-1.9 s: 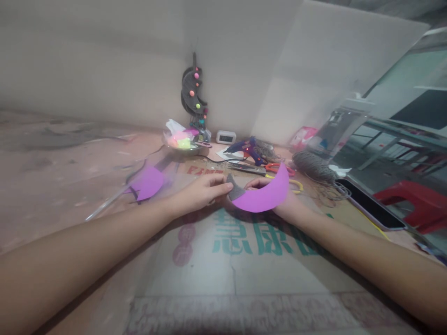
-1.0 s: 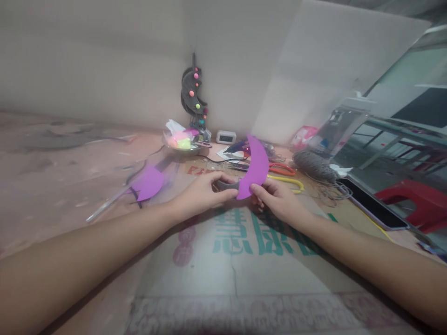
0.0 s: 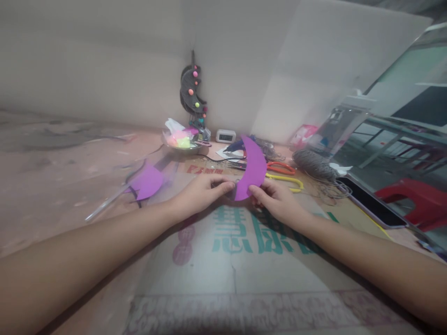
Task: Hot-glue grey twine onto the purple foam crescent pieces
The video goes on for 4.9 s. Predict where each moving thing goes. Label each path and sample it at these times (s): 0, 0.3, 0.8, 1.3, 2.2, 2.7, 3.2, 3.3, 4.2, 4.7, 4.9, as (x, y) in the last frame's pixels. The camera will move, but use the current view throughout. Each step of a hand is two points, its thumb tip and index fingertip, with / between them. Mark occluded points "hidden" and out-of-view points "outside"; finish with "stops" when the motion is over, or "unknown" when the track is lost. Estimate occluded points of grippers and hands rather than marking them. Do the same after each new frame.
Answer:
purple foam crescent with grey twine: (254, 171) (254, 170) (264, 163) (264, 163) (264, 163) (256, 169) (252, 173) (252, 172) (263, 161) (265, 163) (270, 157)
left hand: (235, 187)/(237, 193) (236, 191)/(233, 195) (236, 184)/(227, 195) (233, 188)/(229, 194) (225, 177)/(228, 171) (236, 190)/(235, 190) (237, 191)/(234, 198) (236, 190)/(234, 196) (236, 190)/(230, 193) (235, 191)/(229, 198) (233, 189)/(230, 194)
right hand: (249, 187)/(253, 199) (249, 186)/(253, 198) (255, 179)/(260, 194) (256, 178)/(260, 193) (256, 177)/(260, 192) (251, 186)/(252, 196) (248, 191)/(248, 198) (248, 192)/(247, 199) (255, 182)/(259, 196) (253, 185)/(257, 196) (256, 179)/(261, 192)

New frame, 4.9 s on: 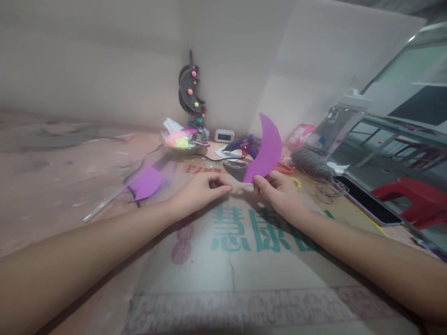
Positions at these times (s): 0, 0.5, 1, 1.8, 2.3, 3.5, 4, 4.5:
left hand: (231, 188)/(228, 193) (223, 179)/(223, 183) (238, 196)/(234, 211) (234, 203)/(233, 200) (237, 198)/(227, 199) (233, 194)/(233, 192) (239, 198)/(234, 194) (234, 191)/(234, 193)
right hand: (254, 178)/(259, 191) (261, 169)/(263, 184) (258, 170)/(261, 184) stops

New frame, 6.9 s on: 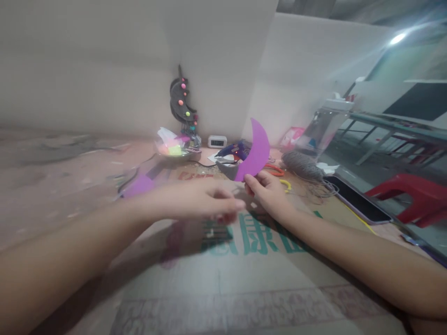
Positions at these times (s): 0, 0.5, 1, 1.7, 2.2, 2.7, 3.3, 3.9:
purple foam crescent with grey twine: (256, 158) (233, 206) (222, 209) (217, 197) (220, 198) (220, 199) (219, 199) (219, 204)
blue hot glue gun: (236, 149) (236, 149) (236, 149) (236, 149) (236, 149) (234, 149) (252, 172) (246, 188)
left hand: (241, 214)/(231, 229) (220, 181)/(213, 199) (214, 180)/(204, 196) (204, 171)/(201, 185) (206, 172)/(202, 185) (207, 173)/(202, 187) stops
right hand: (245, 175)/(250, 188) (243, 198)/(239, 197) (239, 194)/(238, 186) (246, 189)/(242, 179) (252, 164)/(253, 152) (235, 157)/(238, 152) (249, 181)/(253, 186) (246, 194)/(250, 199)

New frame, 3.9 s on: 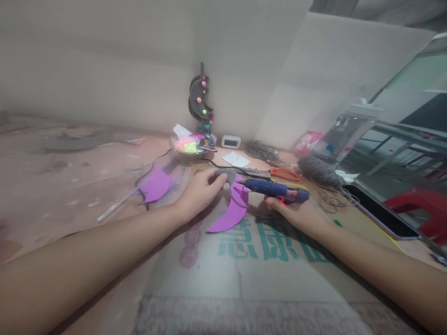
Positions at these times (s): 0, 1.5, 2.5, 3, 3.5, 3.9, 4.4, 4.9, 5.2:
blue hot glue gun: (277, 191) (272, 195) (274, 194) (275, 191) (277, 189) (277, 187) (277, 186) (295, 162) (266, 145)
right hand: (266, 197)/(269, 202) (260, 200)/(267, 203) (261, 198)/(267, 199) (262, 197)/(266, 198) (264, 196)/(264, 195) (265, 194)/(265, 193) (265, 192)/(267, 193) (287, 166)/(275, 179) (259, 153)/(261, 150)

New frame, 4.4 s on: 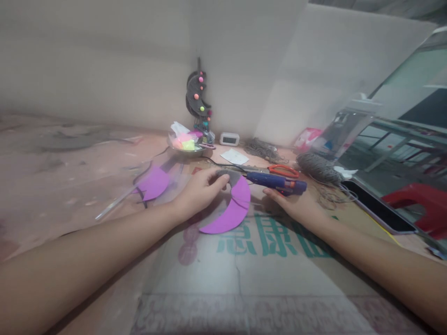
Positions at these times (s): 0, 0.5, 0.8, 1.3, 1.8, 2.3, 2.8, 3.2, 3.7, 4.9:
purple foam crescent with grey twine: (238, 204) (237, 199) (237, 203) (238, 204) (238, 199) (237, 206) (239, 213) (239, 213) (240, 217) (246, 209)
blue hot glue gun: (276, 182) (293, 159) (264, 142) (251, 149) stops
left hand: (228, 177)/(226, 187) (225, 173)/(222, 185) (228, 176)/(225, 187) (228, 176)/(225, 187) (226, 173)/(222, 185) (229, 180)/(225, 192) (233, 184)/(230, 196) (232, 184)/(229, 197) (235, 190)/(230, 202) (235, 182)/(224, 195)
right hand: (264, 188)/(266, 190) (285, 163)/(274, 176) (258, 150)/(260, 147) (252, 155)/(256, 151) (252, 192)/(250, 185) (260, 177)/(262, 184) (256, 182)/(253, 175) (251, 191)/(246, 181) (253, 188)/(254, 192) (266, 177)/(264, 171)

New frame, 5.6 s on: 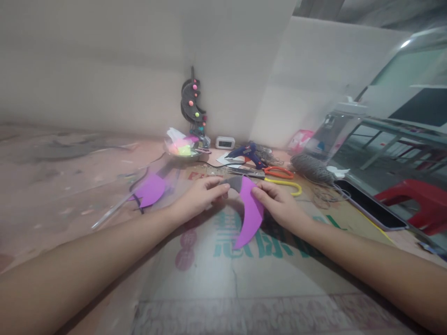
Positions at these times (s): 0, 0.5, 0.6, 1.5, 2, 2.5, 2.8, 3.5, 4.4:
purple foam crescent with grey twine: (251, 207) (256, 218) (256, 220) (256, 220) (255, 221) (255, 222) (255, 222) (256, 225) (254, 210)
left hand: (231, 186)/(224, 196) (238, 198)/(233, 202) (237, 198)/(229, 205) (237, 197)/(234, 203) (237, 198)/(234, 201) (236, 199)/(241, 191) (235, 198)/(238, 196) (234, 193)/(233, 200) (230, 186)/(224, 197)
right hand: (250, 190)/(254, 201) (247, 196)/(254, 207) (247, 196)/(254, 207) (245, 198)/(254, 209) (245, 199)/(254, 210) (245, 198)/(253, 209) (245, 199)/(253, 210) (244, 201)/(252, 212) (250, 191)/(254, 201)

